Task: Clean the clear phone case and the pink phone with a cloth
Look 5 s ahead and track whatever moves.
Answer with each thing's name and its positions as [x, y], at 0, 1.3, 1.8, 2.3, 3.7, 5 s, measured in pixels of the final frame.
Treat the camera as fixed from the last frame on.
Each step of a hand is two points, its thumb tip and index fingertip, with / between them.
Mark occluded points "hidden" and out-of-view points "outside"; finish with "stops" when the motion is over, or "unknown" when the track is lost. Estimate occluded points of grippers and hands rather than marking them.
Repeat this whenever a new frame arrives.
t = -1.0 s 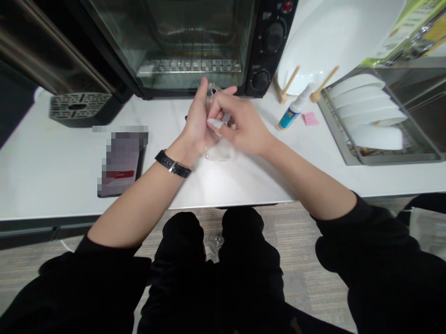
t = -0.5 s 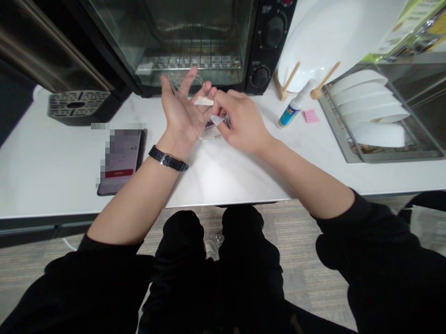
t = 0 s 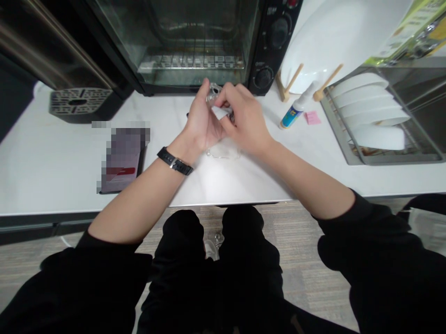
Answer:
clear phone case: [220, 128] [190, 99] [206, 106] [222, 121] [222, 122] [210, 109]
gray cleaning cloth: [222, 112] [219, 116] [224, 110] [231, 101] [231, 102] [228, 109]
left hand: [208, 75]/[234, 80] [158, 70]/[190, 59] [175, 65]/[215, 64] [207, 73]/[237, 89] [201, 74]/[235, 89] [181, 64]/[218, 73]
right hand: [219, 115]/[220, 113] [220, 118]/[216, 116] [220, 116]/[219, 112] [233, 104]/[229, 103] [227, 107]/[227, 105] [223, 115]/[222, 111]

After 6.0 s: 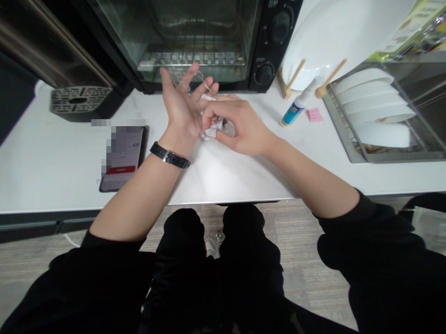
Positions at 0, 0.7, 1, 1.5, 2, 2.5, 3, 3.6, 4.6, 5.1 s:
clear phone case: [192, 100] [224, 139] [225, 121] [232, 159] [235, 161] stops
gray cleaning cloth: [220, 125] [230, 101] [256, 59] [255, 64] [250, 68] [248, 73] [269, 45] [224, 107] [217, 118] [236, 88]
pink phone: hidden [194, 112] [194, 112] [194, 112] [215, 109] [225, 113] [229, 97] [226, 104] [217, 102] [222, 109]
left hand: [159, 67]/[197, 65] [235, 90]/[246, 104] [220, 54]/[254, 90] [255, 149]/[260, 138] [240, 131]/[238, 102] [234, 126]/[239, 109] [233, 69]/[244, 78] [209, 72]/[233, 65] [197, 72]/[217, 66] unknown
right hand: [211, 136]/[210, 133] [217, 98]/[221, 104] [261, 52]/[260, 61] [262, 55]/[260, 62] [255, 60]/[255, 66] [254, 60]/[253, 68] [296, 40]/[288, 43] [215, 109]/[217, 110] [206, 126]/[211, 126] [229, 88]/[226, 92]

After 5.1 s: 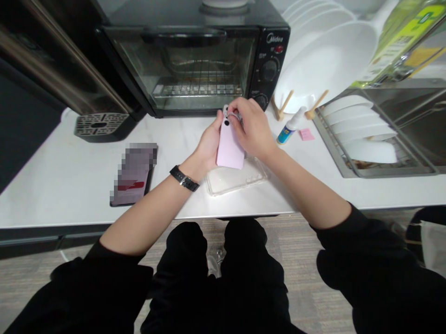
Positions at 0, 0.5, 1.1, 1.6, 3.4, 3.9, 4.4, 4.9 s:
gray cleaning cloth: [235, 116] [222, 132] [227, 118] [221, 154] [219, 151] [218, 152] [224, 133] [203, 148]
pink phone: [223, 132] [227, 138] [224, 139] hidden [219, 174] [213, 154] [219, 163] [216, 156]
right hand: [229, 116]/[227, 119] [219, 139]/[214, 131] [221, 129]/[222, 109] [224, 161]/[209, 149] [218, 170]/[212, 174] [219, 175]/[210, 176] [226, 151]/[214, 142] [214, 186]/[201, 177]

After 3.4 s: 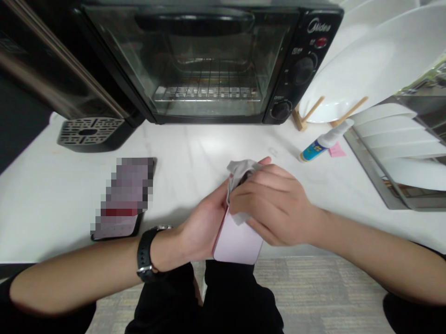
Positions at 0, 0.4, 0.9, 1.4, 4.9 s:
gray cleaning cloth: [240, 182] [236, 179] [247, 156] [216, 174] [223, 168]
pink phone: [241, 221] [228, 180] [238, 196] [233, 184] [239, 193]
left hand: [240, 173]/[263, 161] [205, 149]/[233, 132] [222, 156]/[249, 152] [216, 151]/[243, 139] [226, 160]/[249, 144]
right hand: [239, 211]/[228, 214] [238, 214]/[225, 214] [249, 181]/[233, 169] [231, 232]/[212, 216] [240, 212]/[215, 203]

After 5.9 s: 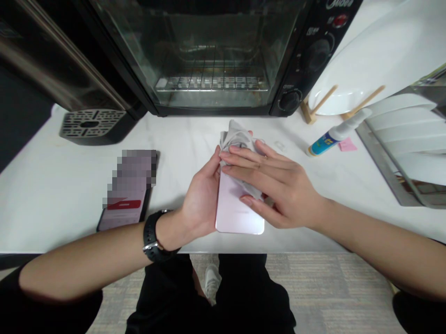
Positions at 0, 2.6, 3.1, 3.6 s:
gray cleaning cloth: [240, 148] [223, 175] [261, 126] [239, 145]
right hand: [242, 198]/[220, 174] [244, 241]/[220, 225] [256, 186]/[233, 146] [235, 218]/[212, 177]

